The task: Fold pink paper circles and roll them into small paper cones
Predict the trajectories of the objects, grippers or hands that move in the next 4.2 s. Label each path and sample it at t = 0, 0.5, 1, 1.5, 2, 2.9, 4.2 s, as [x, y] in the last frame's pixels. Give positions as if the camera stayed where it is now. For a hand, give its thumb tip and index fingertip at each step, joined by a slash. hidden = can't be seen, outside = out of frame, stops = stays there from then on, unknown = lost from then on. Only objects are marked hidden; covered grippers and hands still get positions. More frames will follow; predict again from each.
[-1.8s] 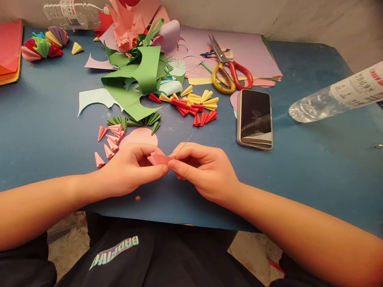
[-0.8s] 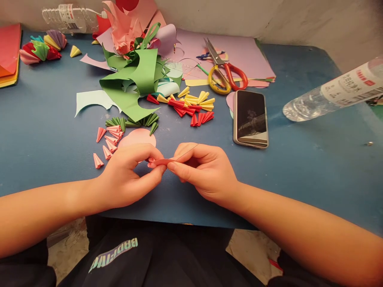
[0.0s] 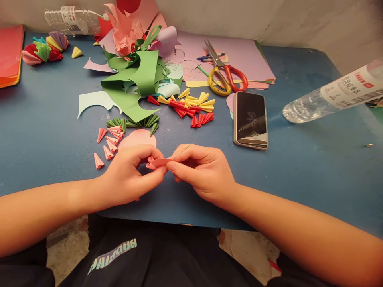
thin metal needle: [184, 151] [181, 147] [180, 141] [175, 142] [181, 141] [186, 148] [180, 153]
left hand: [162, 167]/[160, 173] [163, 166]/[162, 173] [165, 163]/[160, 167] [171, 166]/[165, 168] [169, 164]/[163, 167] [167, 165]/[166, 170] [165, 168]/[160, 178]
right hand: [165, 167]/[171, 170] [165, 165]/[168, 169] [166, 163]/[167, 159] [169, 155]/[170, 165] [166, 161]/[169, 164] [165, 167]/[175, 171] [166, 172]/[176, 172]

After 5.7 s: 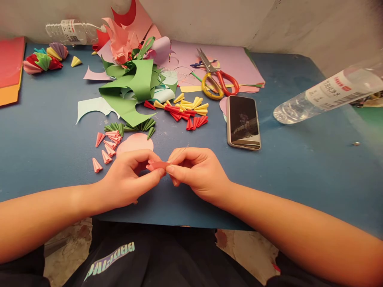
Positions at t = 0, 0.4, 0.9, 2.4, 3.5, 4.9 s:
thin metal needle: [181, 152] [176, 143] [180, 146] [176, 145] [178, 153] [178, 149]
right hand: [161, 176]/[172, 174] [161, 170]/[167, 167] [163, 165]/[165, 168] [162, 169]/[162, 163] [161, 171]/[169, 172] [161, 166]/[171, 170]

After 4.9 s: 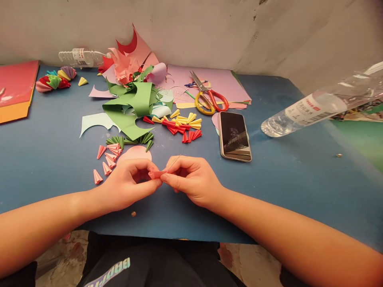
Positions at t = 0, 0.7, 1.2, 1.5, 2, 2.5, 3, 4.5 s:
left hand: [162, 183]/[157, 184] [164, 188]/[161, 188] [165, 182]/[155, 191] [162, 178]/[151, 188] [163, 185]/[154, 189] [161, 182]/[152, 187] [161, 185]/[151, 188] [163, 177]/[158, 174]
right hand: [160, 178]/[168, 182] [159, 186]/[172, 181] [158, 185]/[170, 179] [156, 177]/[161, 179] [155, 184]/[163, 181] [154, 180]/[159, 178] [153, 182]/[157, 180] [157, 176]/[161, 174]

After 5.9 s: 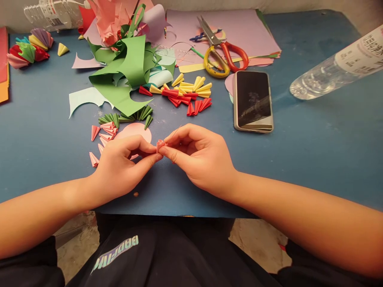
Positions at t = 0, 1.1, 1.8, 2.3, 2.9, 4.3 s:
right hand: [156, 150]/[164, 147] [152, 155]/[169, 154] [152, 160]/[164, 151] [150, 163]/[168, 159] [162, 153]/[160, 151] [163, 150]/[163, 156]

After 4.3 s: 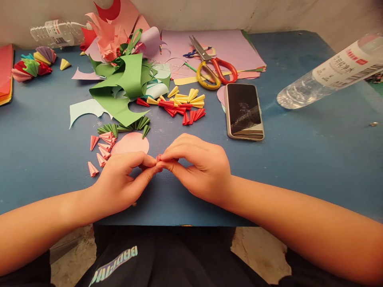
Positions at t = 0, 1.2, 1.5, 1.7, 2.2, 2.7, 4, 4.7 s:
small pink paper cone: [159, 159] [161, 165] [158, 170] [139, 155] [94, 150] hidden hidden hidden
thin metal needle: hidden hidden [162, 156] [172, 150] [163, 137] hidden hidden hidden
left hand: [157, 168]/[158, 173] [158, 169]/[159, 175] [152, 173]/[161, 168] [137, 156]/[146, 156] [88, 154]/[89, 155] [103, 152]/[97, 153] [130, 157]/[129, 149] [128, 153]/[125, 145]
right hand: [161, 161]/[160, 167] [154, 171]/[162, 169] [172, 145]/[175, 153] [177, 130]/[183, 139] [169, 145]/[169, 145] [152, 157]/[151, 150] [135, 157]/[134, 148] [136, 160]/[136, 146]

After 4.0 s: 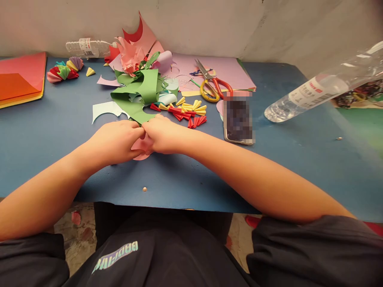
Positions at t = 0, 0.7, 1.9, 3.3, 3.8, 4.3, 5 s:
pink paper circle: [142, 144] [142, 142] [143, 143] [153, 140] [163, 141] [173, 177] [173, 171]
left hand: [145, 148]/[143, 143] [143, 145]/[140, 140] [143, 145]/[141, 141] [146, 145]/[154, 137] [152, 142]/[156, 137] [158, 173]/[164, 180] [158, 170]/[166, 174]
right hand: [147, 150]/[147, 143] [148, 153]/[149, 141] [146, 152]/[147, 143] [247, 126]/[257, 126] [245, 132]/[258, 130] [244, 128]/[257, 128] [238, 128]/[259, 127]

